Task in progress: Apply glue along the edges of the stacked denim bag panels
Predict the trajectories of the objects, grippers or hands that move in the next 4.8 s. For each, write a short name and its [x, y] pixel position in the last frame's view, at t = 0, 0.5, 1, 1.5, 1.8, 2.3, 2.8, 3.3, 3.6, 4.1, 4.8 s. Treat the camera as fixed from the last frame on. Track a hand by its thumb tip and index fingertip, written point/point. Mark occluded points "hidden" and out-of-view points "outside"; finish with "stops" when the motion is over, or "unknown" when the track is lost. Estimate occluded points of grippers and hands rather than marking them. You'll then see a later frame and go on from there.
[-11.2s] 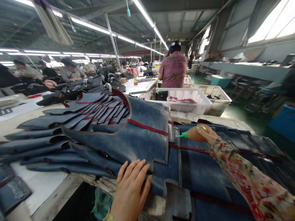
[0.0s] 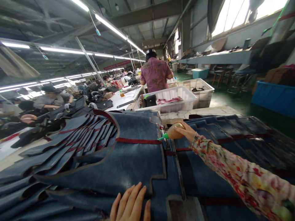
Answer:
glue squeeze bottle with green nozzle: [174, 132] [175, 136] [176, 136] [178, 134] [178, 139] [181, 149] [184, 155] [186, 164] [183, 158] [181, 146] [238, 141]
right hand: [173, 128]/[174, 125] [174, 132]/[174, 127] [176, 133]/[176, 128] [178, 131]/[178, 126] [178, 134]/[176, 130] [180, 144]/[178, 138] [185, 155]/[182, 144] [187, 166]/[183, 151] [186, 161]/[184, 148] [183, 147]/[183, 136] [244, 135]/[223, 138]

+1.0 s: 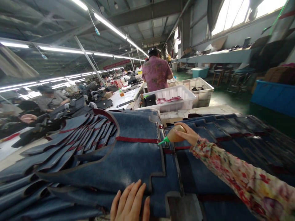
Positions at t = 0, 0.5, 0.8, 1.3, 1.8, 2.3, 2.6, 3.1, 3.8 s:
glue squeeze bottle with green nozzle: [175, 134] [177, 132] [177, 138] [180, 147] [182, 153] [184, 162] [182, 156] [180, 144] [235, 139]
left hand: [142, 197]/[144, 185] [142, 198]/[144, 185] [143, 200]/[144, 186] [144, 203]/[144, 187] [145, 205]/[146, 190] [146, 206]/[147, 192] [146, 206]/[147, 193] [145, 206]/[146, 192] [149, 212]/[148, 194]
right hand: [175, 131]/[175, 126] [177, 130]/[177, 125] [176, 133]/[176, 129] [179, 142]/[177, 136] [184, 152]/[181, 142] [185, 163]/[181, 149] [184, 159]/[182, 146] [181, 145]/[182, 135] [241, 133]/[221, 136]

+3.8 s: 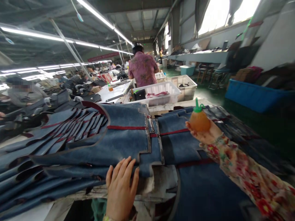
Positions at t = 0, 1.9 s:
glue squeeze bottle with green nozzle: [199, 120] [292, 205]
left hand: [135, 173]/[135, 162] [191, 163]/[187, 150]
right hand: [202, 115]/[190, 119] outside

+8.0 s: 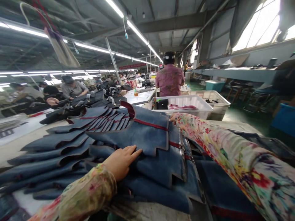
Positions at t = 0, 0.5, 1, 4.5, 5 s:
bunch of blue denim panels with red stripe: [140, 132] [121, 129] [111, 136] [91, 156] [94, 156]
left hand: [124, 166]/[141, 150] [113, 151]/[127, 146] [102, 165]/[108, 153] [135, 152]/[133, 144] [130, 151]/[134, 146]

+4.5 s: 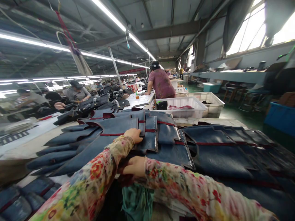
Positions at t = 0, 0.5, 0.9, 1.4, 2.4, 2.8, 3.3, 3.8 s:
bunch of blue denim panels with red stripe: [111, 140] [113, 140] [114, 140] [116, 140] [117, 144] stops
left hand: [142, 139]/[140, 134] [139, 138]/[141, 135] [144, 136]/[143, 136] [143, 136]/[144, 137] [242, 166]/[228, 164] outside unknown

